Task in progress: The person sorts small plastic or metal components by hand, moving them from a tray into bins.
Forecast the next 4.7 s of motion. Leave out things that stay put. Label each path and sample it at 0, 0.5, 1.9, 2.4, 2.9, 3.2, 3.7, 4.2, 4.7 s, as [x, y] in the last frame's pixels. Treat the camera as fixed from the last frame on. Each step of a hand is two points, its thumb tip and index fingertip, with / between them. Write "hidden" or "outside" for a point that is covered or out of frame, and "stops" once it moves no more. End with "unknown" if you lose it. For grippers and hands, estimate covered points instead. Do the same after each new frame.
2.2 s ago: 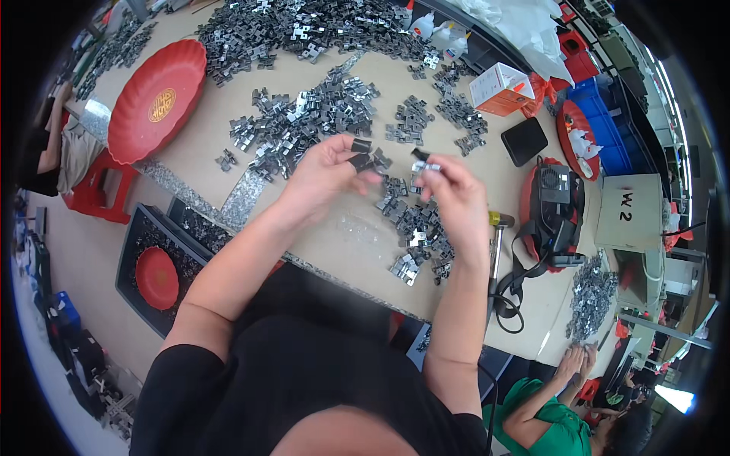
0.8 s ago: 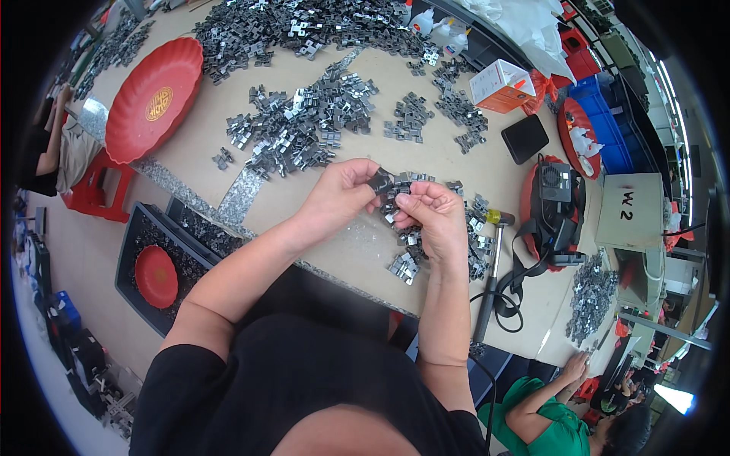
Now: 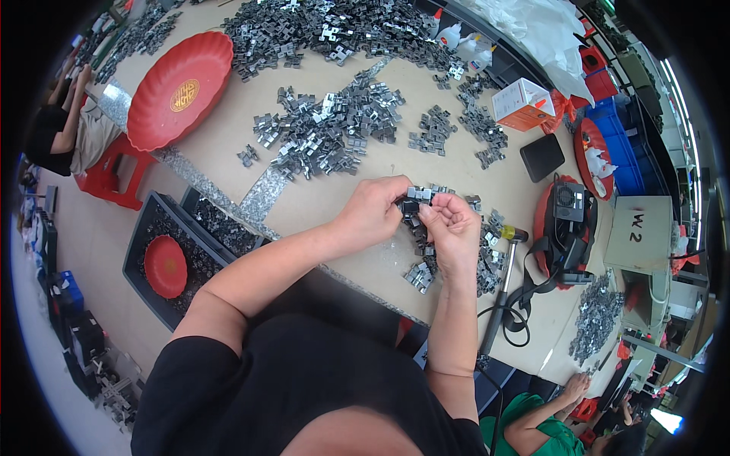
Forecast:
dark metal hinge leaf: hidden [374, 154] [406, 180] [412, 195] [404, 182] [409, 190] [420, 205] [403, 191] hidden
shiny metal hinge leaf: hidden hidden [422, 188] [427, 195] [422, 191] [422, 199] [435, 196] hidden hidden
left hand: [394, 204]/[409, 200] [363, 152]/[361, 141] [406, 180]/[413, 185] [413, 200]/[422, 194] [402, 185]/[411, 192] [405, 192]/[412, 201] [413, 218]/[427, 204] [378, 204]/[398, 192] [347, 166]/[363, 152]
right hand: [423, 209]/[429, 203] [417, 204]/[426, 196] [427, 198]/[427, 190] [431, 201]/[431, 197] [429, 200]/[428, 194] [433, 203]/[430, 198] [440, 207]/[441, 205] [442, 204]/[440, 203] [437, 158]/[453, 136]

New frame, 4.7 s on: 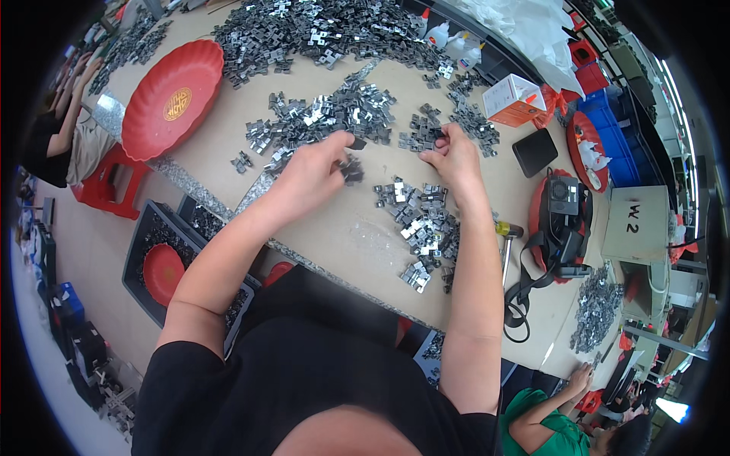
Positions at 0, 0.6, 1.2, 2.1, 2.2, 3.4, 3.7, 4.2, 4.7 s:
dark metal hinge leaf: [354, 157] [377, 160] [389, 173] [392, 192] [391, 193] hidden hidden hidden hidden
shiny metal hinge leaf: [439, 141] [432, 168] [407, 178] [403, 182] [402, 183] hidden hidden hidden hidden
dark metal hinge leaf: hidden hidden hidden hidden hidden hidden [359, 173] [393, 190] [398, 210]
shiny metal hinge leaf: hidden hidden hidden hidden hidden [435, 162] [456, 165] [410, 197] [410, 195]
left hand: [337, 169]/[352, 154] [378, 171]/[386, 162] [396, 180]/[404, 176] [396, 193]/[406, 187] [395, 196]/[407, 187] [339, 188]/[348, 178] [349, 169]/[360, 159] [397, 188]/[403, 194] [399, 204]/[412, 202]
right hand: [427, 156]/[442, 134] [439, 168]/[434, 163] [414, 189]/[414, 177] [413, 191]/[411, 187] [413, 193]/[411, 188] [448, 174]/[447, 155] [454, 175]/[463, 163] [417, 205]/[422, 191] [420, 208]/[419, 202]

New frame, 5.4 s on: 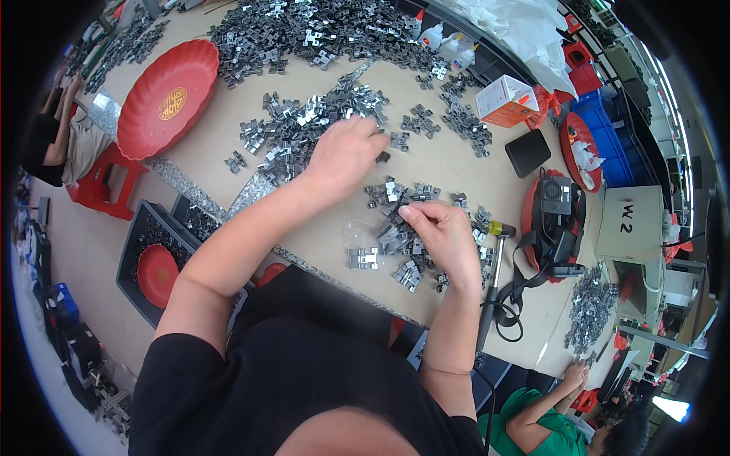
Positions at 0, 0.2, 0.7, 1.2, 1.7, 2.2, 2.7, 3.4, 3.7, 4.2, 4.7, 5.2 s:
dark metal hinge leaf: hidden hidden [370, 131] [377, 168] [385, 188] [383, 195] hidden hidden hidden hidden hidden hidden
shiny metal hinge leaf: hidden hidden [417, 144] [397, 177] [400, 180] [396, 184] hidden hidden hidden hidden hidden hidden
dark metal hinge leaf: hidden hidden hidden hidden hidden hidden hidden [389, 171] [387, 173] [386, 192] [389, 193] hidden
shiny metal hinge leaf: hidden hidden hidden hidden hidden hidden [434, 130] [409, 177] [399, 186] [397, 183] [401, 183] hidden
pile of assembled metal hinges: [419, 236] [419, 236] [419, 236] [419, 236] [419, 236] [419, 236] [419, 236] [419, 236] [419, 236] [419, 236] [419, 236] [435, 232]
left hand: [372, 163]/[384, 152] [374, 143]/[372, 140] [358, 131]/[371, 132] [375, 169]/[384, 172] [386, 192]/[396, 185] [370, 205]/[389, 194] [363, 156]/[364, 151] [389, 174]/[400, 176] [394, 173]/[398, 183] [392, 197]/[402, 191] [385, 196]/[399, 192] [388, 229]/[389, 189]
right hand: [412, 211]/[415, 208] [424, 158]/[430, 156] [416, 158]/[428, 144] [402, 183]/[403, 176] [406, 190]/[406, 186] [401, 192]/[401, 192] [429, 144]/[446, 141] [414, 189]/[417, 175] [404, 192]/[406, 184] [407, 193]/[405, 188] [408, 194]/[409, 188] [463, 179]/[467, 177]

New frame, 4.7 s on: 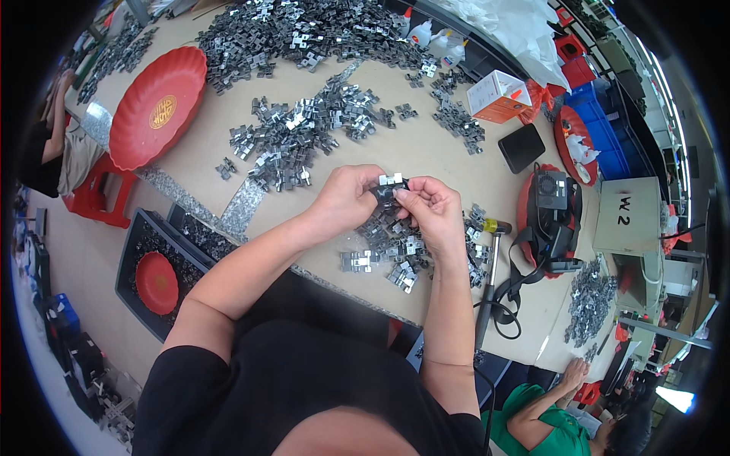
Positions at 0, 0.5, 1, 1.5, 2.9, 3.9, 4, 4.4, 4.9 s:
pile of assembled metal hinges: [406, 241] [429, 234] [450, 237] [443, 219] [429, 254] stops
bunch of loose metal hinge leaves: [459, 120] [459, 120] [452, 110] [412, 131] stops
dark metal hinge leaf: hidden hidden hidden hidden hidden hidden hidden [357, 146] [368, 164]
left hand: [379, 197]/[393, 193] [383, 230]/[383, 190] [418, 244]/[423, 201] [411, 243]/[420, 206] [376, 137]/[388, 119] [326, 140]/[340, 126] [328, 146]/[346, 130] [327, 160]/[349, 145] [332, 177]/[353, 158]
right hand: [402, 194]/[403, 188] [457, 178]/[462, 176] [447, 124]/[463, 119] [449, 80]/[464, 76] [409, 204]/[417, 193] [379, 146]/[397, 130] [383, 145]/[398, 129] [371, 147]/[372, 143] [381, 160]/[386, 154]

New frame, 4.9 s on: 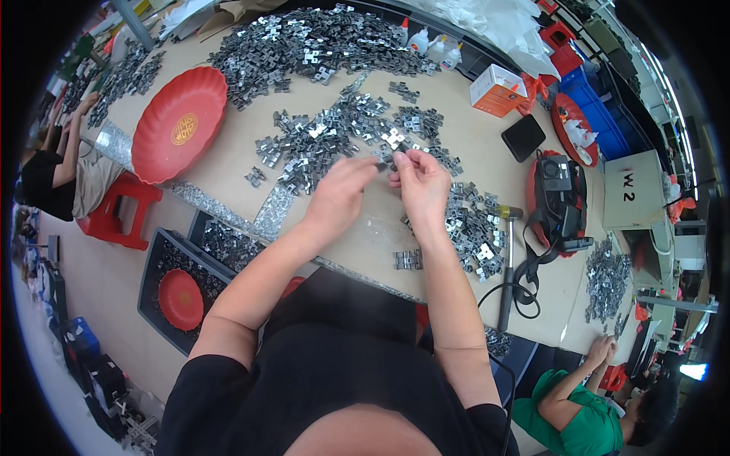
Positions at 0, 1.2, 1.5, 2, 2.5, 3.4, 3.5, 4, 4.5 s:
dark metal hinge leaf: [384, 165] [382, 180] [390, 187] [390, 198] [397, 214] [410, 215] hidden hidden hidden
shiny metal hinge leaf: hidden [467, 152] [415, 196] [406, 200] [409, 197] [418, 209] hidden hidden hidden
dark metal hinge leaf: hidden hidden hidden hidden hidden [382, 199] [380, 196] [390, 183] [393, 190]
shiny metal hinge leaf: hidden hidden hidden hidden hidden hidden hidden [439, 155] [407, 194]
left hand: [352, 181]/[371, 161] [370, 185]/[382, 175] [383, 188]/[393, 182] [386, 201]/[396, 198] [398, 208]/[408, 201] [371, 202]/[382, 186] [370, 206]/[380, 189] [382, 189]/[393, 182] [384, 194]/[397, 189]
right hand: [396, 161]/[399, 156] [464, 170]/[468, 151] [416, 203]/[421, 192] [405, 210]/[410, 199] [414, 209]/[419, 206] [424, 212]/[430, 207] [434, 196]/[440, 191] [440, 174]/[446, 157] [412, 201]/[414, 191]

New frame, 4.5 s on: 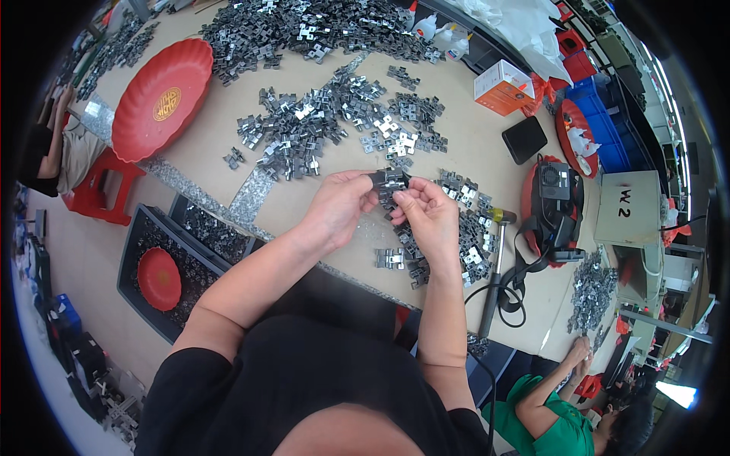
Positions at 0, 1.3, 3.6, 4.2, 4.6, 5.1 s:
dark metal hinge leaf: [382, 180] [383, 195] hidden hidden hidden hidden
dark metal hinge leaf: hidden hidden [365, 169] [367, 171] [368, 172] [372, 183]
left hand: [373, 184]/[387, 180] [377, 200]/[390, 193] [369, 172]/[373, 167] [374, 168]/[381, 175] [374, 171]/[380, 176] [370, 184]/[381, 186]
right hand: [401, 194]/[405, 183] [406, 198]/[404, 193] [402, 189]/[406, 173] [393, 191]/[396, 177] [389, 191]/[391, 178] [389, 193]/[388, 186]

